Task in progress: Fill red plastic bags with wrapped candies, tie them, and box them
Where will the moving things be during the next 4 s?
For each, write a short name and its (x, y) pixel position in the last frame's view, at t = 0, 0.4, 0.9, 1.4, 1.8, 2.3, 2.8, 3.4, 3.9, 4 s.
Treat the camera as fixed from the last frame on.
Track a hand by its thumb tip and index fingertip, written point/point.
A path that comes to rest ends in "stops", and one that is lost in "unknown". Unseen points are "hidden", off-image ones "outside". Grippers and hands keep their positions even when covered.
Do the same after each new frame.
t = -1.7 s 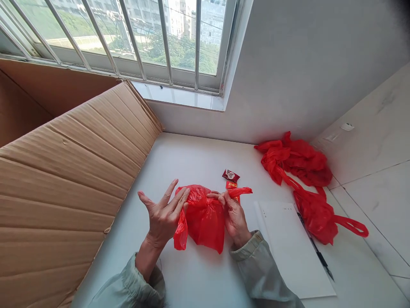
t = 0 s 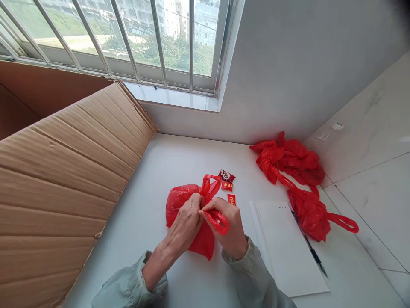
left hand: (204, 208)/(201, 215) (203, 208)/(203, 214) (199, 210)/(190, 213) (200, 226)/(192, 225) (196, 212)/(193, 217) (186, 208)/(191, 207) (188, 210)/(195, 209) (188, 218)/(192, 224) (181, 218)/(184, 216) (180, 218)/(182, 217)
right hand: (205, 212)/(204, 216) (210, 207)/(192, 192) (205, 217)/(208, 226) (203, 207)/(192, 204) (200, 209)/(195, 199) (199, 204)/(194, 196) (198, 211)/(194, 208) (199, 212)/(196, 219) (210, 208)/(208, 217) (211, 208)/(208, 217)

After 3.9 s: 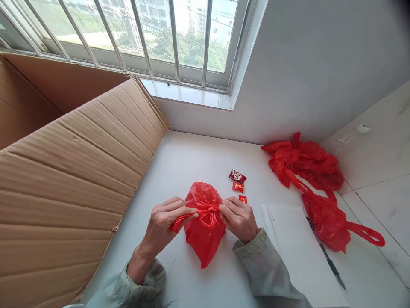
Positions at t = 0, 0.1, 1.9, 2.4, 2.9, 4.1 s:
red plastic bag of candies: (204, 222) (203, 224) outside outside outside hidden
red plastic bag with loop handles: (282, 162) (282, 162) hidden hidden hidden (285, 153)
right hand: (224, 207)/(221, 216) (224, 207)/(221, 216) outside (6, 196)/outside outside (273, 160)/(283, 159)

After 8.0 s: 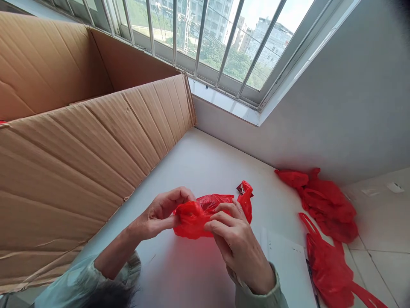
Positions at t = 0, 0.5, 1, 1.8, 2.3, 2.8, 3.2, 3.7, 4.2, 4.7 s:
red plastic bag with loop handles: (208, 215) (201, 218) (209, 212) (220, 203) (209, 195) (209, 206) (210, 203) (204, 212) stops
red and white snack packet: hidden hidden hidden hidden (204, 205) (204, 205) (204, 205) (204, 205) (209, 196) (202, 197)
left hand: (185, 215)/(191, 213) (173, 196)/(169, 220) unknown
right hand: (220, 229)/(207, 238) (224, 231)/(225, 216) (220, 232)/(232, 191) (227, 224)/(210, 216) (234, 200)/(224, 187) (230, 189)/(224, 193) (232, 196)/(223, 190) (227, 211)/(220, 194) (216, 223)/(221, 205) (225, 210)/(226, 204)

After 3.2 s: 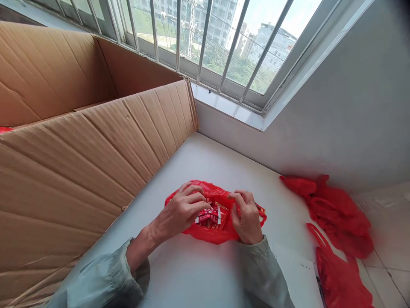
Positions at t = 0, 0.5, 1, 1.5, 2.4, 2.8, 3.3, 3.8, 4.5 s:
red plastic bag with loop handles: (213, 214) (206, 223) (208, 222) (209, 226) (210, 225) (210, 225) (210, 225) (219, 221) (215, 222)
red and white snack packet: (209, 215) (209, 215) (211, 206) (204, 208) (228, 216) (220, 222) (216, 230) (212, 218) (212, 218)
left hand: (199, 205)/(212, 207) (184, 237)/(204, 209) (206, 210)/(211, 205) (209, 210)/(208, 205) (209, 218)/(210, 222) (203, 232)/(208, 213) (205, 223)/(206, 221) (216, 230)/(224, 215) (215, 246)/(228, 239)
right hand: (236, 206)/(226, 199) (230, 221)/(223, 202) (219, 234)/(224, 215) (228, 221)/(229, 214) (236, 209)/(234, 212) (224, 211)/(220, 215) (218, 216)/(213, 220) (285, 228)/(278, 226) (285, 233)/(290, 236)

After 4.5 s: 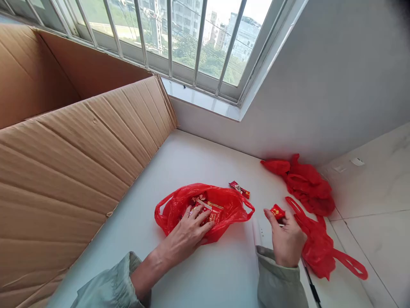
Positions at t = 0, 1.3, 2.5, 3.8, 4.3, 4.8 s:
red plastic bag with loop handles: (204, 212) (206, 226) (208, 217) (203, 214) stops
small red candy with yellow lettering: (277, 211) (201, 217) hidden hidden hidden hidden
left hand: (207, 234)/(218, 225) (205, 218)/(200, 223) (186, 206)/(198, 199) (181, 208)/(188, 195) (168, 194)/(166, 177) (149, 195)/(144, 205)
right hand: (265, 209)/(270, 211) (209, 213)/(207, 215) (208, 199)/(204, 195) (235, 222)/(231, 209) (252, 209)/(249, 203) (293, 201)/(301, 194)

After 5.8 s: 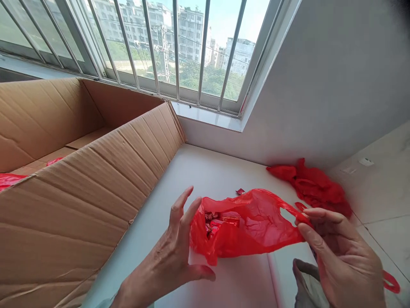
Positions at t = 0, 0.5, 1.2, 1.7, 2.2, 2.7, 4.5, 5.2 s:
red plastic bag with loop handles: (237, 227) (223, 220) (236, 231) (239, 226) (224, 242) (239, 240) (221, 230) (224, 220)
left hand: (212, 273)/(198, 200) (163, 178)/(166, 185) (166, 247)/(176, 206) (215, 262)/(232, 262) outside/(203, 226) (212, 253)/(220, 257) (231, 201)/(223, 216) (239, 233)/(228, 226)
right hand: (301, 230)/(308, 215) (327, 204)/(335, 198) (336, 216)/(319, 212) unknown

